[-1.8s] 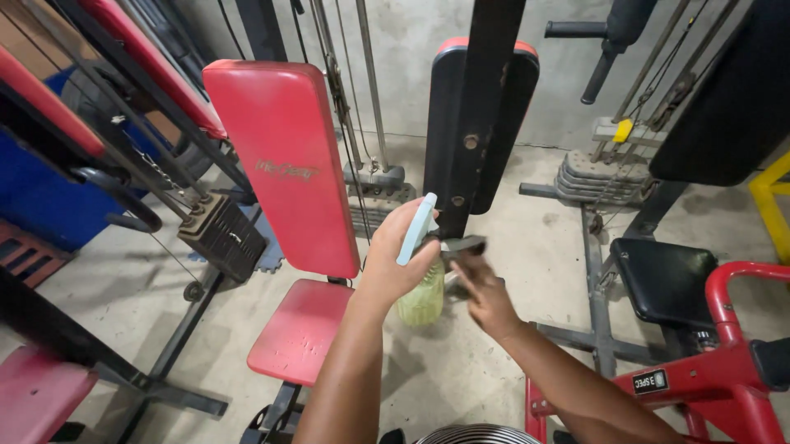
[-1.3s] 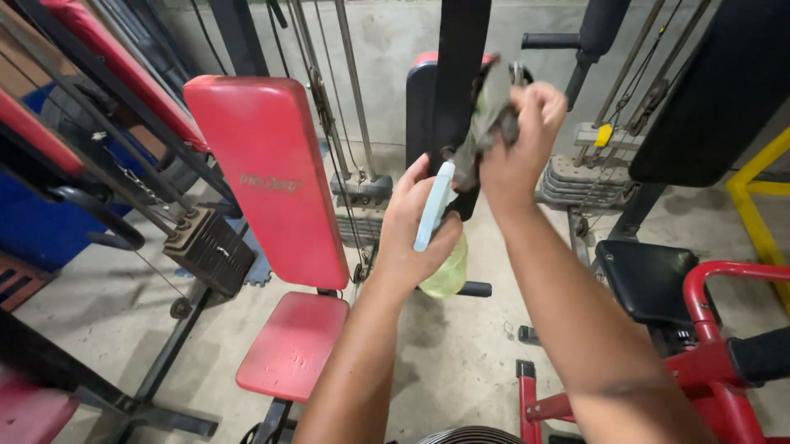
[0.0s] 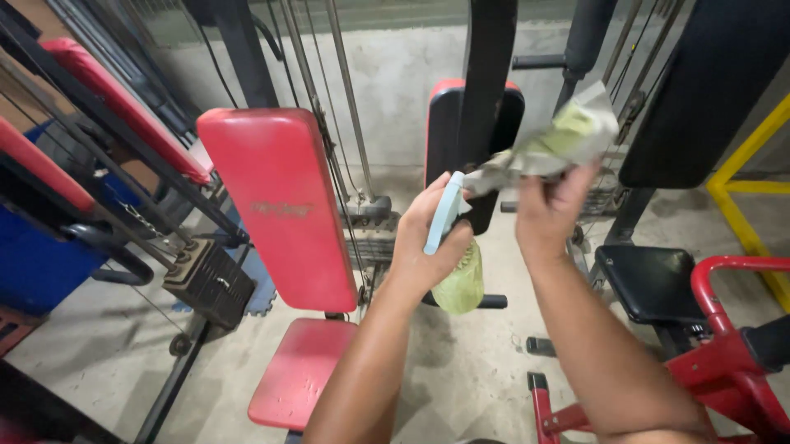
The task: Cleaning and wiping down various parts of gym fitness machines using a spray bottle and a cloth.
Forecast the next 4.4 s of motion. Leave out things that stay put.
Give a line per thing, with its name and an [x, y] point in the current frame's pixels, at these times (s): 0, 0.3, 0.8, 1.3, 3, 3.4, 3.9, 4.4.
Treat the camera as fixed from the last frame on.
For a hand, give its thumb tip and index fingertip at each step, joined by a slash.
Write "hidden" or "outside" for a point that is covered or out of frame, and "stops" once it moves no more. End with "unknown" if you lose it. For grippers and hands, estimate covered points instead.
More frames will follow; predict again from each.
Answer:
yellow-green spray bottle with light blue trigger: [454, 253] [406, 241] [309, 200] [291, 220] [118, 396] outside outside outside
gray cleaning cloth: [553, 143] [465, 69] outside outside [291, 233] [341, 375] [300, 397] [262, 389]
left hand: [461, 226]/[460, 196] [415, 209]/[416, 176] [312, 169]/[309, 131] [298, 187]/[299, 156] [119, 366]/[100, 338] [170, 412]/[166, 395] outside/[229, 417] [206, 440]/[215, 420]
right hand: [523, 172]/[550, 147] [481, 89]/[484, 45] outside [417, 37]/outside [295, 201]/[302, 175] [347, 341]/[342, 351] [303, 396]/[307, 376] [251, 412]/[251, 391]

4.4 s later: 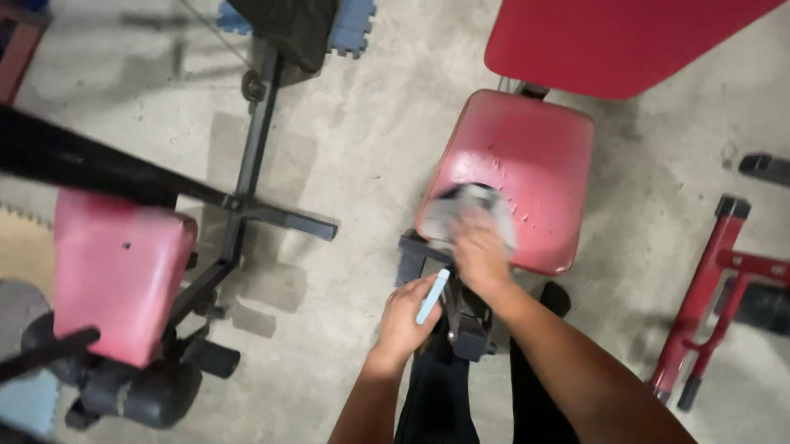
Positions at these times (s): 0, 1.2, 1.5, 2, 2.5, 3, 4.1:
yellow-green spray bottle with light blue trigger: [422, 311] [426, 308] [443, 293] [448, 265] [438, 233] [432, 215] [473, 219]
gray cleaning cloth: [469, 220] [544, 244] [488, 226] [482, 203] [505, 124] [480, 137] [570, 158]
left hand: [435, 306]/[436, 277] [447, 290]/[438, 261] [459, 276]/[452, 252] [476, 230]/[460, 230] [473, 196]/[459, 194] [461, 190]/[450, 187] [498, 188]/[490, 193]
right hand: [457, 249]/[453, 221] [536, 274]/[543, 245] [486, 253]/[475, 230] [469, 237]/[470, 205] [494, 139]/[500, 113] [465, 157]/[465, 128] [553, 176]/[574, 150]

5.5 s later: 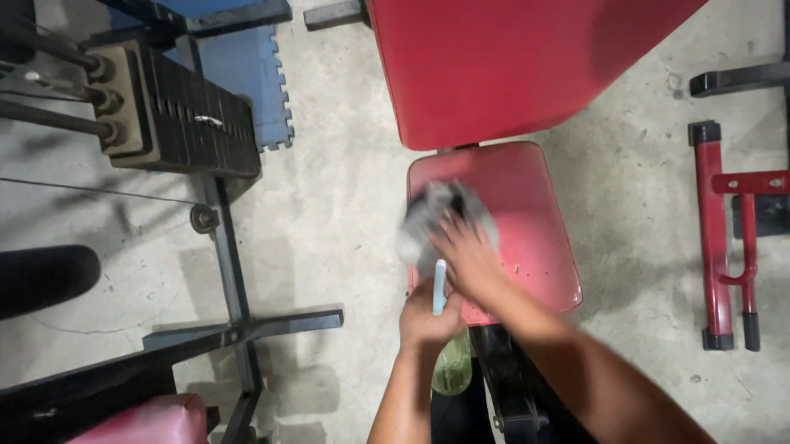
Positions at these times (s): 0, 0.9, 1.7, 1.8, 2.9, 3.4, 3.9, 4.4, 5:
yellow-green spray bottle with light blue trigger: [448, 335] [508, 334] [493, 376] [498, 390] outside outside outside hidden hidden
gray cleaning cloth: [444, 224] [547, 253] [505, 217] [548, 236] [487, 353] [527, 429] [671, 338] hidden hidden
left hand: [455, 293]/[451, 291] [523, 302]/[512, 297] [495, 332]/[481, 325] [498, 345]/[483, 333] outside/[456, 432] outside outside unknown
right hand: [443, 260]/[429, 229] [538, 289]/[547, 255] [503, 247]/[499, 218] [544, 262]/[549, 234] [508, 370]/[497, 356] outside/[537, 437] [707, 347]/[707, 307] unknown

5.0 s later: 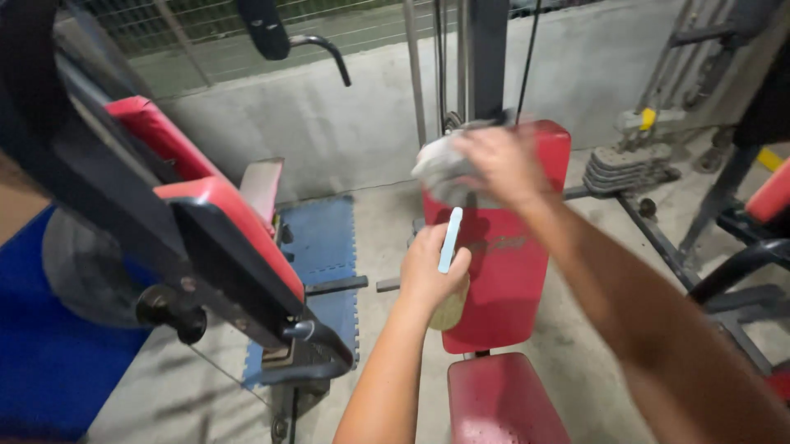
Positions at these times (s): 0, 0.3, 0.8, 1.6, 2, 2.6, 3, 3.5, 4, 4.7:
yellow-green spray bottle with light blue trigger: [448, 276] [464, 244] [489, 235] [496, 219] [510, 205] [514, 184] [519, 178] [517, 187] [499, 247] [499, 265]
gray cleaning cloth: [454, 166] [561, 141] [498, 150] [544, 149] [564, 114] [503, 15] [509, 98] [505, 39] [545, 121] [477, 148]
left hand: [462, 249]/[453, 228] [477, 220]/[470, 202] [495, 209]/[480, 181] [509, 193]/[495, 160] [529, 181]/[516, 145] [522, 169]/[513, 147] [525, 170]/[517, 156] [520, 177]/[511, 161] [505, 227]/[497, 199] [501, 240]/[489, 212]
right hand: [465, 182]/[457, 142] [552, 150]/[563, 115] [507, 166]/[501, 129] [540, 155]/[544, 123] [570, 92]/[581, 78] [516, 35]/[510, 12] [519, 126]/[506, 107] [512, 76]/[505, 63] [534, 130]/[539, 121] [461, 163]/[469, 151]

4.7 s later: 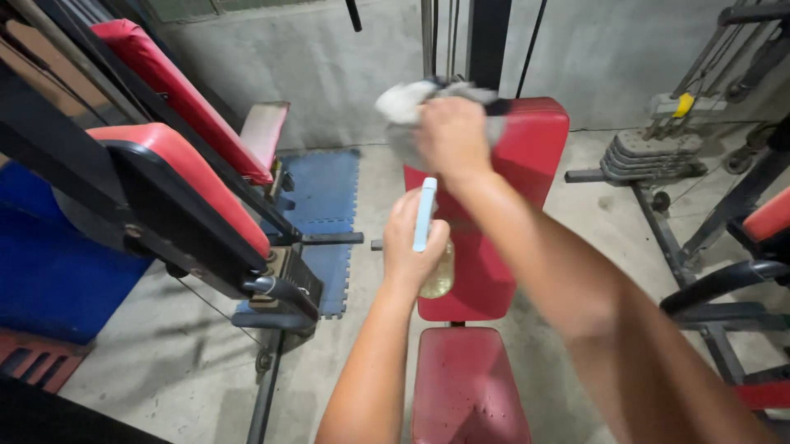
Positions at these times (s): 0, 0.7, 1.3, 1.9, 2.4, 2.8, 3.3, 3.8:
yellow-green spray bottle with light blue trigger: [432, 247] [420, 240] [426, 132] outside [456, 11] [495, 34] [489, 59] [501, 82]
gray cleaning cloth: [434, 118] [531, 131] outside outside outside outside outside outside
left hand: [437, 221]/[430, 190] [427, 214]/[424, 181] [442, 101]/[435, 21] outside outside outside outside outside
right hand: [415, 133]/[425, 120] [523, 163]/[527, 143] outside outside outside outside outside outside

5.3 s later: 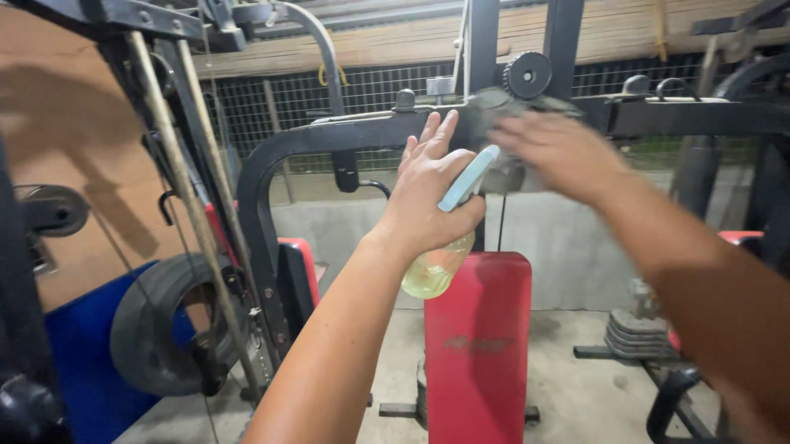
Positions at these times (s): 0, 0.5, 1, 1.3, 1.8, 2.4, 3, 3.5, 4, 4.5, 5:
yellow-green spray bottle with light blue trigger: [444, 232] [345, 241] [328, 235] [335, 234] [345, 238] [342, 237] [259, 255] [209, 264] [205, 274] [198, 291] [150, 328]
gray cleaning cloth: [516, 133] [548, 120] [410, 132] [418, 132] [581, 151] [566, 149] [363, 142] [270, 141] [369, 126] [285, 129] [216, 168]
left hand: [476, 205]/[484, 163] [371, 214]/[378, 179] [352, 210]/[353, 182] [356, 210]/[354, 189] [364, 213]/[363, 196] [359, 219]/[354, 203] [285, 230]/[299, 206] [229, 241]/[237, 209] [226, 239]/[234, 224] [215, 254]/[227, 232] [167, 288]/[173, 267]
right hand: [541, 156]/[498, 133] [554, 156]/[539, 142] [420, 167]/[399, 140] [411, 162]/[395, 143] [565, 188]/[556, 151] [533, 178]/[529, 136] [370, 172]/[345, 137] [247, 172]/[237, 155] [360, 151]/[353, 119] [296, 160]/[277, 136] [223, 200]/[198, 177]

